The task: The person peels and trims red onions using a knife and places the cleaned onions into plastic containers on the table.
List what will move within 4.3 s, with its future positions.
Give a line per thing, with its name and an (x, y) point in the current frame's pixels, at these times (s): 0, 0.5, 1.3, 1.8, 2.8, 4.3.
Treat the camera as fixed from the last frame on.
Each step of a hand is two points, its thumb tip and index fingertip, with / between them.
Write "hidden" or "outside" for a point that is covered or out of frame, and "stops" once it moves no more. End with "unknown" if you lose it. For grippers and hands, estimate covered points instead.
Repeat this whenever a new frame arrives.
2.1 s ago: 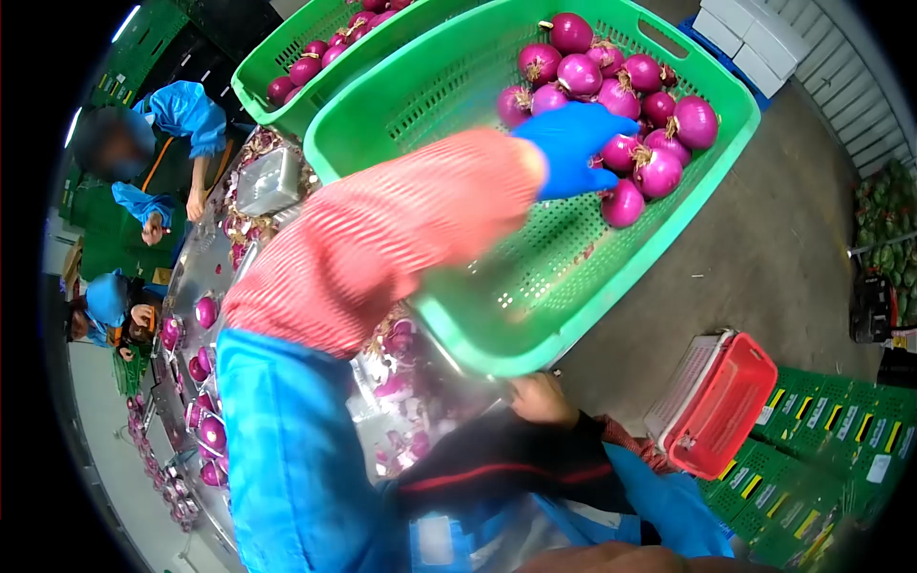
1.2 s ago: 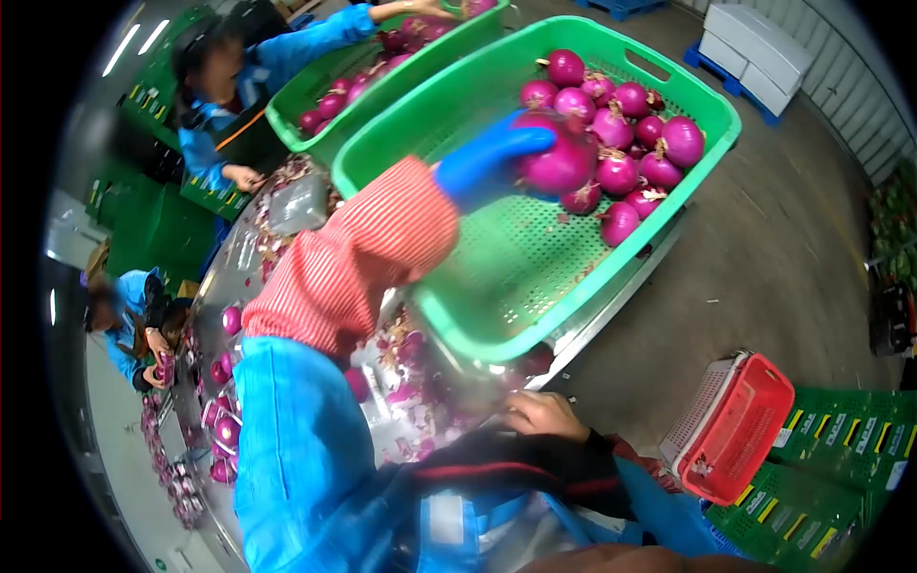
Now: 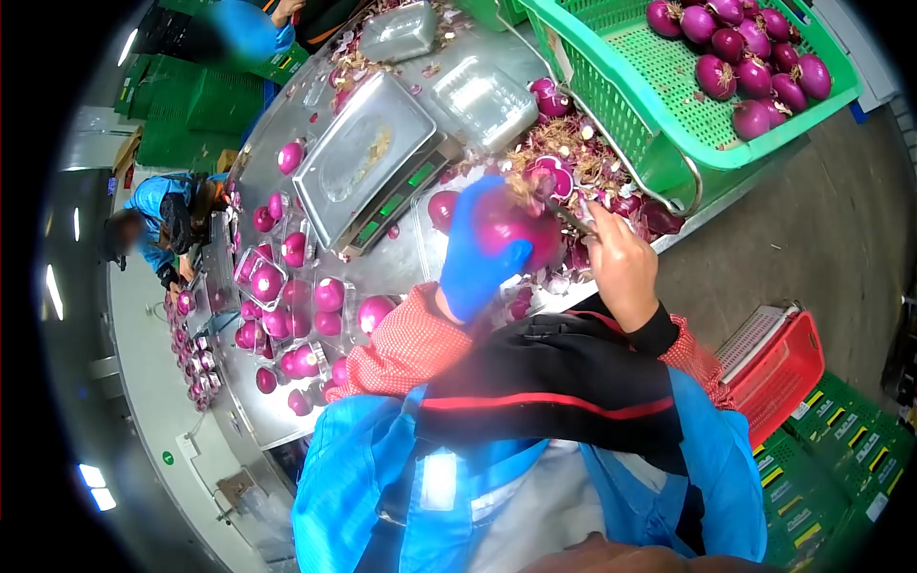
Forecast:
small curved knife: (572, 219) (593, 191) (604, 233) (573, 235) (566, 238) (569, 231)
left hand: (531, 248)/(500, 176) (553, 273)/(525, 183) (504, 210)/(526, 202) (516, 224)/(520, 196) (513, 219)/(523, 195) (514, 225)/(516, 188)
right hand: (598, 235)/(594, 203) (574, 219)/(575, 198) (601, 239)/(603, 226) (602, 257)/(601, 222) (595, 256)/(590, 220) (594, 249)/(591, 212)

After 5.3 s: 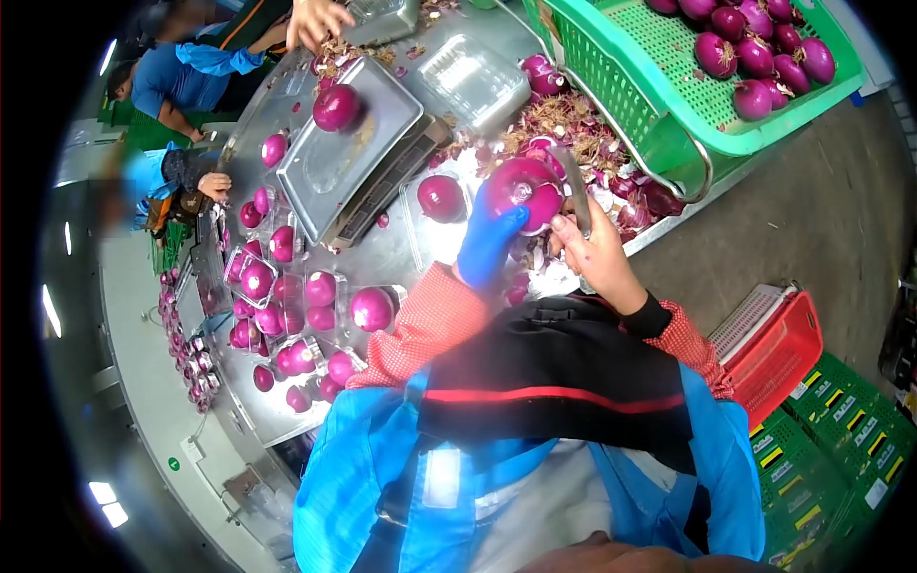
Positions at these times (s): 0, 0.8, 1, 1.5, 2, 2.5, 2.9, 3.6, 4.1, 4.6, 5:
large red onion: (523, 196) (518, 211) (516, 210) (507, 201) (521, 219) (528, 217) (517, 202) (533, 216) (514, 204) (521, 215) (531, 225)
small curved knife: (577, 193) (572, 218) (565, 208) (554, 216) (602, 178) (584, 190) (569, 214) (587, 186) (558, 221) (571, 219) (600, 174)
left hand: (527, 209)/(524, 165) (529, 220)/(516, 180) (529, 219)/(508, 180) (507, 205)/(498, 171) (534, 233)/(500, 189) (511, 220)/(525, 183) (517, 209)/(513, 171) (533, 225)/(529, 185) (508, 199)/(518, 177) (527, 217)/(527, 184) (540, 229)/(526, 193)
right hand: (555, 219)/(559, 206) (602, 228)/(597, 192) (579, 219)/(579, 192) (578, 241)/(577, 198) (594, 205)/(589, 197) (581, 210)/(590, 191) (595, 237)/(595, 200) (577, 202)/(563, 191) (587, 240)/(587, 206) (603, 226)/(594, 191) (599, 193)/(596, 199)

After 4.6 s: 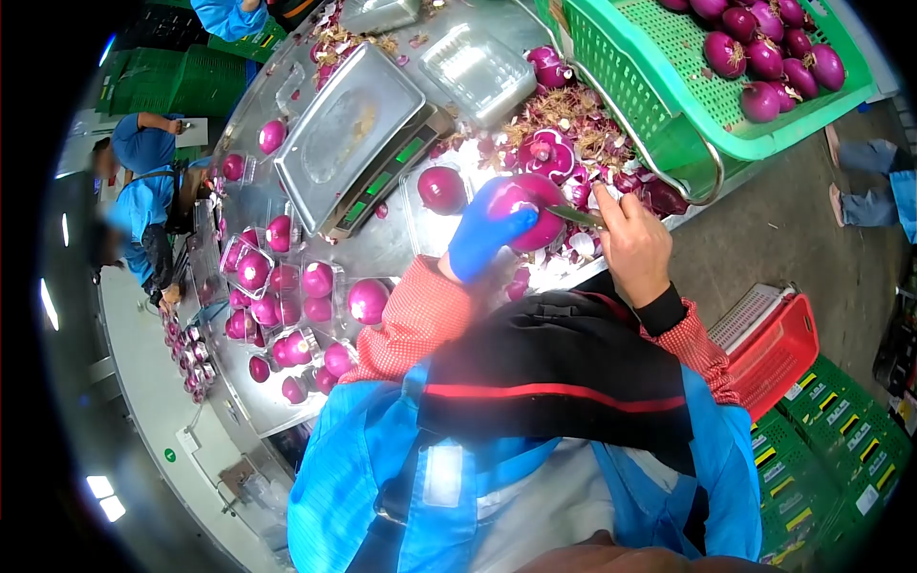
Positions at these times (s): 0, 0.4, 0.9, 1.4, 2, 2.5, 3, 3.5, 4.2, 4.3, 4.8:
large red onion: (526, 212) (535, 222) (516, 192) (536, 216) (536, 204) (522, 206) (528, 209) (537, 216) (548, 229) (549, 237) (554, 237)
small curved knife: (576, 216) (606, 171) (567, 205) (596, 178) (596, 186) (563, 211) (577, 205) (583, 211) (593, 217) (589, 198) (574, 218)
left hand: (533, 214)/(533, 179) (544, 226)/(530, 188) (514, 196)/(508, 165) (541, 229)/(524, 180) (519, 206)/(534, 176) (520, 204)/(520, 175) (541, 216)/(518, 173) (531, 215)/(529, 185) (544, 239)/(543, 193) (548, 246)/(549, 199) (562, 274)/(558, 186)
right hand: (608, 224)/(600, 188) (604, 190)/(601, 196) (590, 227)/(591, 194) (593, 199)/(588, 219) (578, 204)/(595, 177) (585, 232)/(588, 201) (591, 225)/(595, 195) (573, 216)/(579, 179) (580, 220)/(586, 193) (587, 205)/(597, 199) (577, 233)/(578, 200)

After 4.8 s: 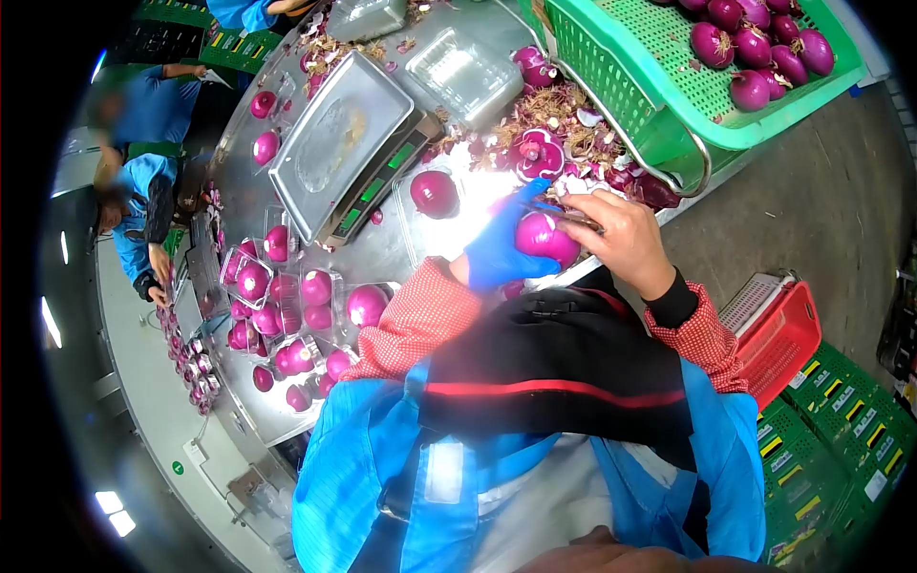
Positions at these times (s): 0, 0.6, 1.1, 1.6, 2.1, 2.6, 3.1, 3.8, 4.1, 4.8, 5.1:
large red onion: (546, 236) (549, 235) (541, 215) (534, 216) (527, 226) (526, 209) (535, 224) (537, 222) (529, 216) (507, 229) (497, 234)
small curved knife: (565, 216) (584, 181) (582, 179) (565, 198) (544, 214) (572, 200) (567, 203) (551, 205) (576, 170) (543, 196) (556, 194)
left hand: (555, 273)/(548, 185) (520, 209)/(563, 210) (512, 205)/(540, 177) (504, 198)/(534, 190) (512, 219)/(522, 187) (500, 191)/(529, 180) (527, 214)/(535, 187) (552, 249)/(530, 163) (551, 247)/(510, 159) (500, 232)/(511, 189) (485, 226)/(503, 201)
right hand: (568, 231)/(567, 199) (574, 206)/(583, 190) (569, 207)/(568, 188) (579, 207)/(588, 198) (584, 222)/(581, 208) (576, 218)/(579, 186) (569, 211)/(573, 181) (559, 213)/(562, 188) (568, 200)/(581, 198) (546, 248)/(543, 227) (544, 235)/(550, 190)

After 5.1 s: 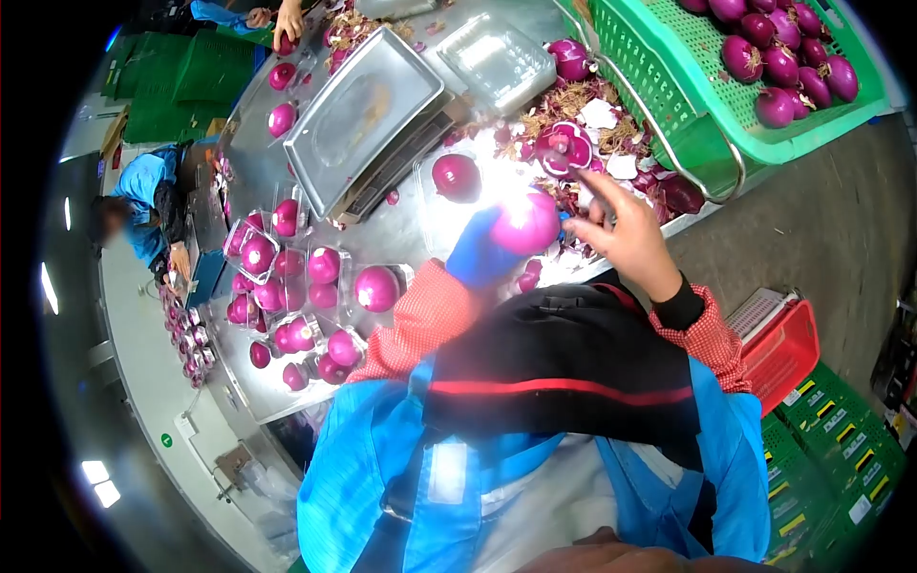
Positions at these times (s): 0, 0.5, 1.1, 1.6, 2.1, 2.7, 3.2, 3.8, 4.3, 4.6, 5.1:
large red onion: (524, 222) (534, 244) (496, 235) (507, 240) (502, 242) (505, 245) (508, 247) (469, 237) (463, 228) (463, 228) (397, 242)
small curved knife: (587, 188) (573, 170) (550, 174) (549, 193) (514, 237) (646, 203) (537, 212) (540, 192) (521, 197) (488, 178) (433, 206)
dark peeled red onion: (456, 178) (456, 178) (456, 178) (456, 178) (456, 178) (456, 178) (456, 178) (456, 178) (456, 178) (456, 178) (386, 192)
clear plastic container: (451, 205) (451, 205) (451, 205) (451, 205) (451, 205) (451, 205) (451, 205) (451, 205) (451, 205) (451, 205) (389, 222)
left hand: (514, 212)/(532, 189) (518, 234)/(539, 205) (479, 240)/(498, 194) (468, 233)/(507, 209) (491, 228)/(508, 218) (491, 246)/(509, 212) (491, 247)/(510, 202) (455, 226)/(480, 207) (421, 238)/(405, 228) (438, 233)/(437, 229) (389, 259)/(379, 241)
right hand: (572, 227)/(581, 183) (558, 204)/(561, 190) (541, 209)/(540, 198) (533, 209)/(540, 197) (537, 236)/(539, 222) (571, 201)/(580, 193) (517, 242)/(519, 231) (541, 220)/(543, 203) (528, 223)/(529, 214) (497, 208)/(506, 202) (431, 241)/(425, 221)

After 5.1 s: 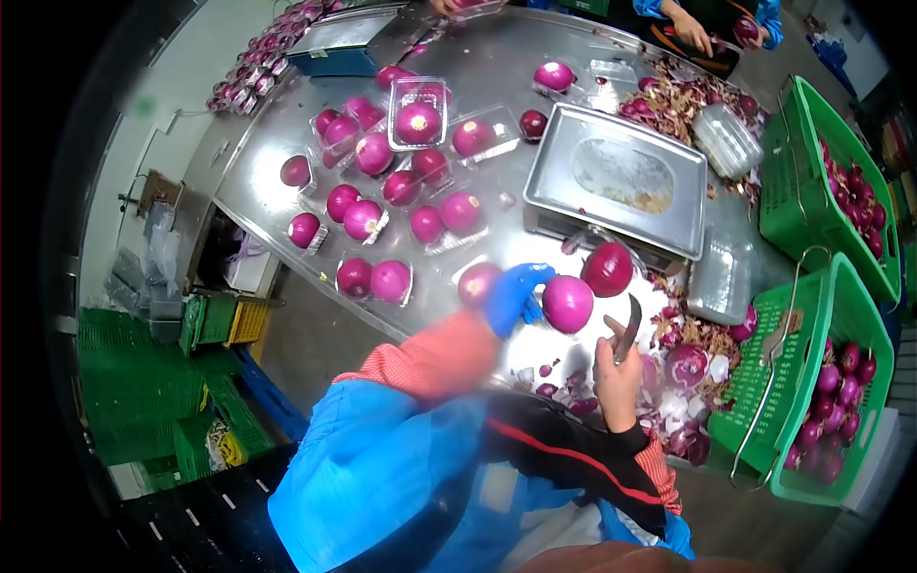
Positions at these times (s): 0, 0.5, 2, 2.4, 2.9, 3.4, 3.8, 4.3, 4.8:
large red onion: (567, 302) (492, 78) stops
small curved knife: (629, 327) (608, 316) (692, 429) (673, 418) (659, 424) hidden hidden hidden (727, 439)
dark peeled red onion: (608, 268) (498, 60) (478, 60) stops
clear plastic container: (585, 286) (493, 70) stops
clear plastic container: hidden hidden (743, 277) (730, 281) (592, 358) (604, 322) stops
red onion: (782, 452) (782, 452) (782, 452) (782, 452) (782, 452) (782, 452) (806, 448) (846, 437) (719, 414)
left hand: (546, 302)/(551, 278) (482, 93)/(476, 83) (733, 325)/(724, 302) (752, 308)/(737, 292) (616, 402)/(638, 369) (813, 458)/(833, 454) (782, 459)/(784, 446) (857, 456)/(857, 432) (736, 435)/(749, 395)
right hand: (602, 342)/(607, 322) (586, 328)/(582, 327) (681, 437)/(676, 431) (664, 426)/(664, 420) (657, 425)/(660, 417) (672, 461)/(677, 448) (686, 470)/(692, 455) (689, 480)/(695, 467) (721, 458)/(734, 451)

